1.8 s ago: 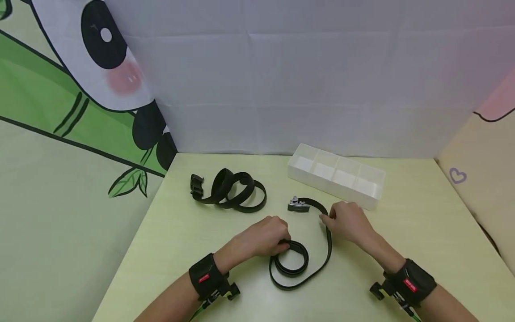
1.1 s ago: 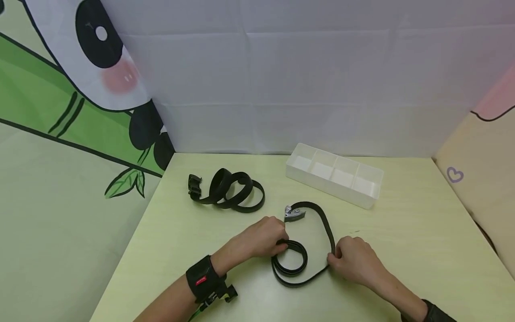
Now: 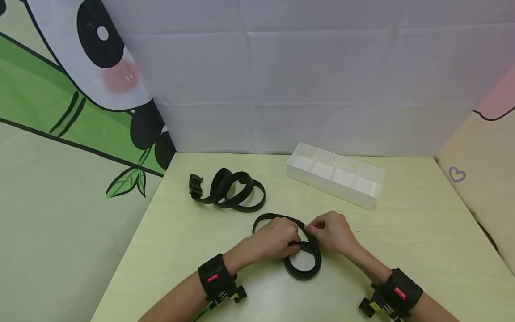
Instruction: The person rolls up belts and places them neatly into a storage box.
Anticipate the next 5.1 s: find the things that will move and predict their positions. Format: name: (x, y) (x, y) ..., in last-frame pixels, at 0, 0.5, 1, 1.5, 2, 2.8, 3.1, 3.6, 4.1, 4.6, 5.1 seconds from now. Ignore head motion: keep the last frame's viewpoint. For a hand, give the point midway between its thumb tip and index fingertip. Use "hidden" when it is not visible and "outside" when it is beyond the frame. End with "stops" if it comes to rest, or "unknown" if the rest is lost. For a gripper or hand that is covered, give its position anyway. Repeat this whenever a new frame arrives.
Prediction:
black belt with silver buckle: (299, 250) (299, 260) (297, 262) (297, 257) (300, 252) (299, 238) (299, 237) (302, 239) (303, 237) (300, 241) (304, 241)
left hand: (286, 247) (290, 245) (292, 241) (292, 238) (286, 232) (282, 224) (280, 224) (281, 229) (281, 229) (275, 235) (281, 236)
right hand: (298, 230) (298, 242) (299, 243) (298, 239) (301, 230) (299, 280) (315, 264) (316, 240) (317, 231) (319, 231) (306, 231)

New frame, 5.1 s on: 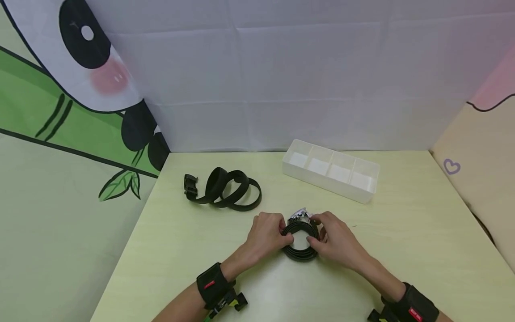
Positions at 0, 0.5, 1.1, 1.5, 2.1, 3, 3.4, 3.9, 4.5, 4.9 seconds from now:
black belt with silver buckle: (301, 239) (302, 239) (303, 238) (303, 239) (311, 234) (309, 225) (307, 225) (306, 210) (335, 196) (360, 181)
left hand: (278, 234) (280, 233) (282, 236) (282, 235) (283, 214) (296, 212) (297, 214) (298, 205) (327, 192) (352, 176)
right hand: (302, 229) (303, 226) (304, 222) (302, 229) (308, 219) (306, 205) (304, 204) (309, 202) (331, 198) (358, 180)

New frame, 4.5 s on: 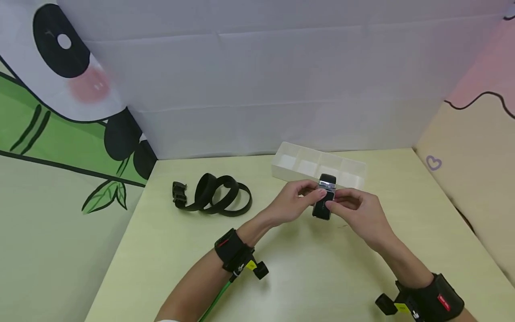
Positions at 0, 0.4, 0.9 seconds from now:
black belt with silver buckle: (324, 197) (348, 181) (354, 164)
left hand: (316, 193) (340, 176) (345, 161)
right hand: (320, 199) (345, 180) (351, 163)

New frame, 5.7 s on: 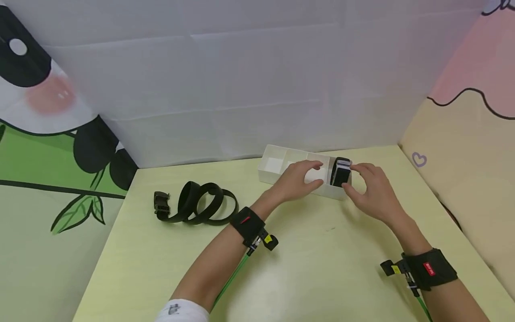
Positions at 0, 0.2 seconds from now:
left hand: (314, 173) (300, 182)
right hand: (339, 177) (329, 184)

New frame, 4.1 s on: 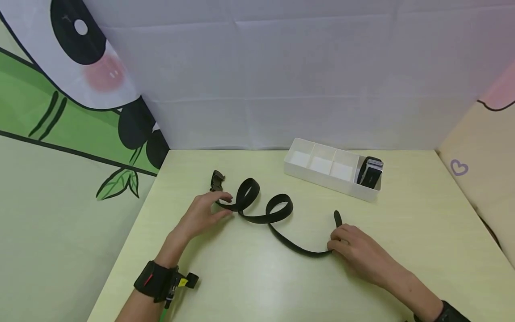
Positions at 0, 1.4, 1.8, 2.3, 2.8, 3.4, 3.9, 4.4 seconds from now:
black belt with dark buckle: (266, 211) (264, 209) (264, 209) (264, 209) (268, 209) (292, 214) stops
left hand: (225, 205) (275, 236) (284, 231) (283, 232) (278, 245) (247, 241) (244, 230) (247, 233)
right hand: (322, 248) (302, 228) (297, 226) (286, 211) (281, 206) (324, 225) (314, 242) (304, 240)

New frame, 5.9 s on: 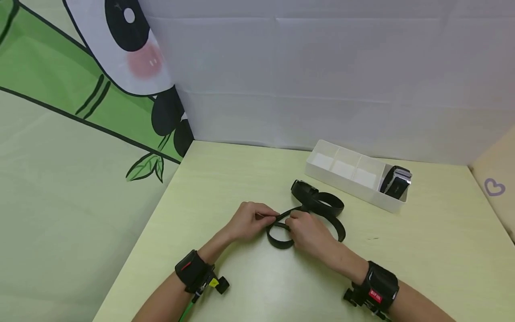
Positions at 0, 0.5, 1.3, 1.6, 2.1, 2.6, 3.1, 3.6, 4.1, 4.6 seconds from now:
black belt with dark buckle: (309, 209) (312, 207) (305, 212) (306, 211) (311, 215) (304, 247) (300, 252) (300, 256) (303, 265) (307, 246)
left hand: (269, 218) (274, 220) (275, 221) (275, 221) (272, 216) (277, 209) (283, 209) (286, 209) (302, 229) (314, 285)
right hand: (284, 228) (281, 219) (300, 205) (301, 214) (314, 238) (301, 283) (293, 235) (292, 209) (290, 206) (295, 206)

